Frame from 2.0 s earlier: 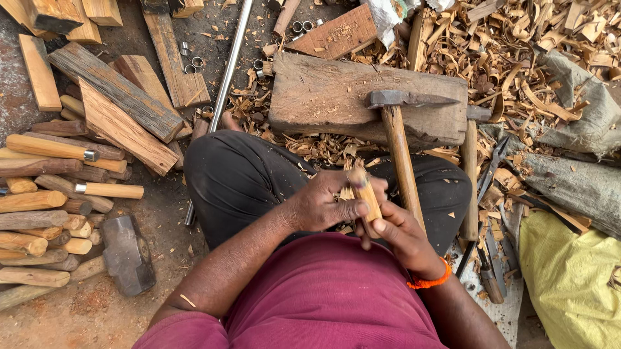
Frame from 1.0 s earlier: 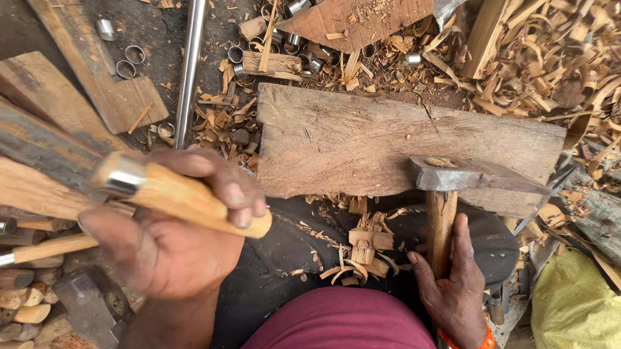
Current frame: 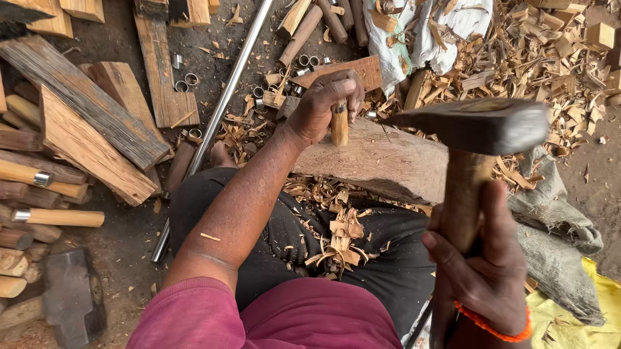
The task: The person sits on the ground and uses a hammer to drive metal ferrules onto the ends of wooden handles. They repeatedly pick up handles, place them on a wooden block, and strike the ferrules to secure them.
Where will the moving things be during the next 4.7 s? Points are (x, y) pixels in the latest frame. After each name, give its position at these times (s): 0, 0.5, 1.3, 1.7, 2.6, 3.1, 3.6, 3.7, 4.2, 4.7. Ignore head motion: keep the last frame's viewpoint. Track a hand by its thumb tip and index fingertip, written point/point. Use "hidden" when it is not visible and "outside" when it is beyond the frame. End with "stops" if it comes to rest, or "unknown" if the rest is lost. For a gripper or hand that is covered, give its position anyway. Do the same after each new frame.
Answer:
adze hammer with wooden shaft: (466, 199) (426, 185) (413, 177) (389, 182) (393, 196) (432, 188) (427, 180) (393, 172) (394, 172) (381, 180)
left hand: (351, 87)/(348, 104) (367, 86)/(357, 98) (367, 87)/(358, 100) (364, 79)/(355, 91) (352, 63)/(352, 95) (356, 76)/(352, 104) (357, 75)/(354, 102) (357, 73)/(355, 100) (356, 72)/(356, 100) (359, 69)/(360, 97)
right hand: (429, 247)/(493, 190) (399, 222)/(442, 162) (395, 219)/(431, 158) (384, 217)/(403, 162) (377, 221)/(406, 172) (399, 219)/(439, 161) (395, 208)/(433, 144) (388, 203)/(412, 140) (388, 200)/(408, 142) (378, 207)/(391, 150)

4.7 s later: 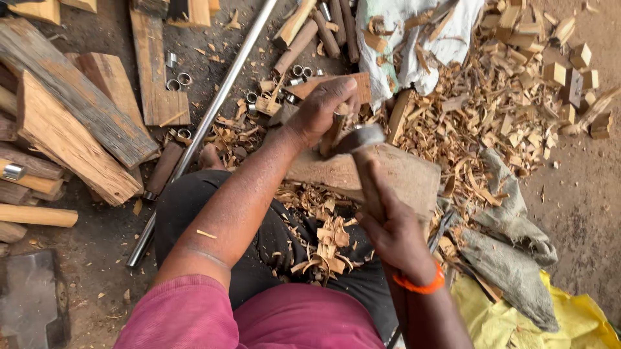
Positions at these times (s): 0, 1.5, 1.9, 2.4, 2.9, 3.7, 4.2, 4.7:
adze hammer with wooden shaft: (373, 189) (417, 183) (401, 177) (401, 174) (414, 174) (392, 172) (382, 173) (417, 179)
left hand: (353, 83)/(351, 110) (358, 94)/(354, 115) (358, 91)/(356, 112) (358, 86)/(358, 111) (364, 96)/(353, 110) (358, 87)/(351, 104) (354, 83)/(347, 100) (356, 90)/(348, 114)
right hand: (365, 216)/(380, 161) (402, 215)/(453, 149) (379, 204)/(411, 144) (380, 203)/(411, 146) (390, 205)/(427, 141) (374, 208)/(394, 151) (368, 207)/(389, 148) (405, 212)/(459, 147)

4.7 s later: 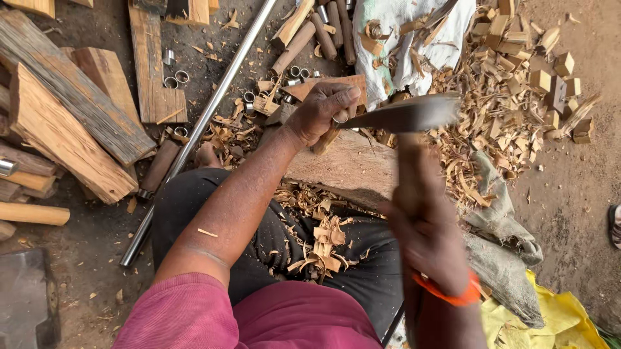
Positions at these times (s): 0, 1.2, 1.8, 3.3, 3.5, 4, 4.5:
adze hammer with wooden shaft: (413, 179) (413, 184) (437, 195) (408, 182) (388, 177) (379, 179) (393, 180)
left hand: (354, 92)/(346, 115) (351, 89)/(341, 108) (354, 89)/(345, 109) (353, 80)/(349, 102) (348, 79)/(348, 100) (346, 79)/(343, 104) (348, 80)/(346, 106)
right hand: (401, 211)/(455, 149) (386, 214)/(428, 153) (395, 217)/(451, 158) (379, 210)/(401, 154) (373, 205)/(387, 148) (367, 210)/(384, 155) (378, 207)/(405, 153)

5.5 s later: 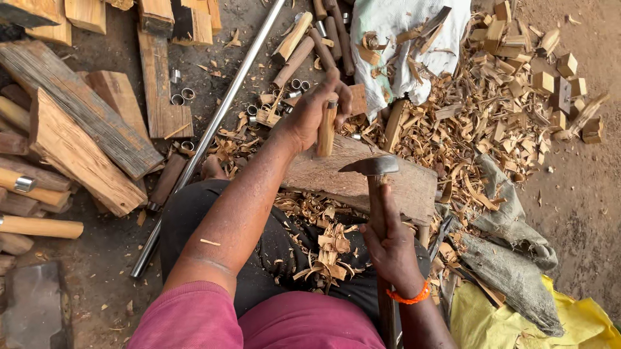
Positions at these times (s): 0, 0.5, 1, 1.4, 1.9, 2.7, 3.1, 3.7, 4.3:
wooden handle with metal ferrule: (327, 126) (328, 131) (322, 125) (330, 127) (346, 139) (324, 117) (305, 141) (308, 168) (272, 212)
adze hammer with wooden shaft: (379, 208) (384, 207) (384, 212) (383, 209) (377, 208) (357, 164) (355, 152) stops
left hand: (335, 79)/(345, 104) (347, 90)/(342, 101) (321, 68)/(336, 96) (314, 67)/(344, 84) (352, 129)/(362, 112) (338, 123)/(331, 117) (301, 158)/(289, 149) (293, 156)/(281, 140) (266, 168)/(287, 155)
right hand: (365, 228)/(390, 187) (367, 227)/(394, 183) (366, 229)/(395, 184) (365, 228)/(397, 183) (359, 227)/(391, 182) (342, 189)/(362, 159) (342, 176)/(363, 151) (346, 180)/(374, 149) (350, 187)/(376, 155)

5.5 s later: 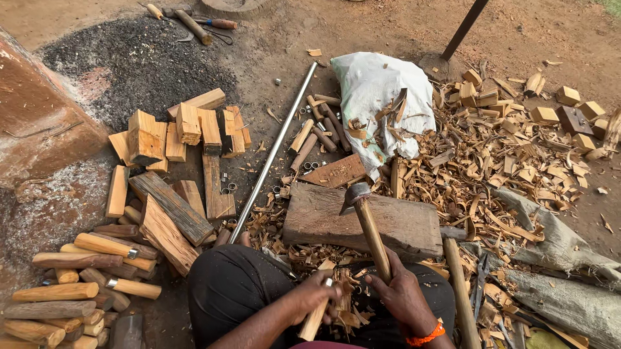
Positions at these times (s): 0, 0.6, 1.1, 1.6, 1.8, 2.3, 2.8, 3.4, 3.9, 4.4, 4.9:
wooden handle with metal ferrule: (316, 309) (289, 234) (296, 201) (305, 200) (313, 197) (308, 202) (281, 210) (316, 196) (320, 193) stops
adze hammer with wooden shaft: (372, 238) (358, 235) (356, 239) (387, 240) (401, 252) (364, 265) (338, 256) (374, 259) (368, 253) (362, 250) (369, 253)
left hand: (339, 291)/(331, 273) (283, 253)/(298, 216) (300, 190)/(298, 170) (284, 161)/(295, 161) (295, 156)/(313, 162) (301, 170)/(306, 163) (283, 186)/(293, 191) (316, 160)/(318, 171) (320, 158)/(323, 165) (317, 158)/(321, 159) (325, 159)/(320, 161)
right hand: (366, 278)/(381, 245) (353, 273)/(359, 246) (355, 285)/(352, 252) (392, 281)/(393, 239) (405, 289)/(409, 242) (371, 294)/(369, 248) (346, 295)/(350, 244) (382, 296)/(374, 246) (372, 291)/(364, 239) (370, 285)/(358, 233) (377, 287)/(368, 239)

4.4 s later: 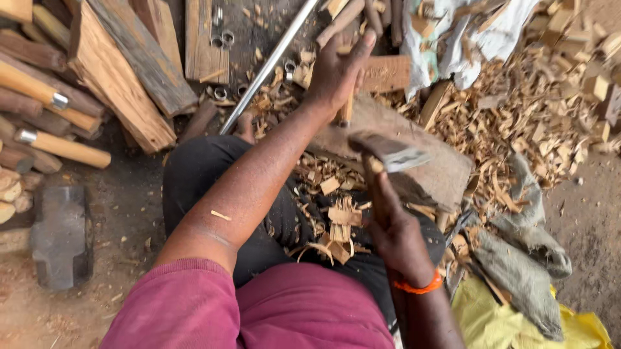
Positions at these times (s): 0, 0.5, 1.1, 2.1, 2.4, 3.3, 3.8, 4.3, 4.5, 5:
wooden handle with metal ferrule: (347, 95) (347, 94) (345, 91) (348, 87) (346, 91) (354, 95) (355, 95) (360, 97) (358, 96) (356, 94)
adze hammer with wooden shaft: (379, 186) (377, 185) (396, 179) (377, 188) (402, 181) (407, 184) (408, 183) (406, 186) (379, 190) (381, 194)
left hand: (369, 44)/(362, 43) (374, 50)/(357, 45) (368, 47)/(357, 41) (375, 57)/(353, 46) (372, 57)/(350, 46) (369, 55)/(357, 55) (366, 57)/(362, 58) (385, 71)/(376, 62) (387, 71)/(377, 62) (388, 74)/(366, 60)
right hand: (370, 220)/(387, 169) (369, 219)/(383, 171) (379, 217)/(402, 170) (363, 215)/(383, 165) (380, 210)/(407, 163) (388, 218)/(414, 167) (386, 217)/(414, 168) (384, 214)/(410, 169) (366, 214)/(385, 166) (369, 216)/(387, 173)

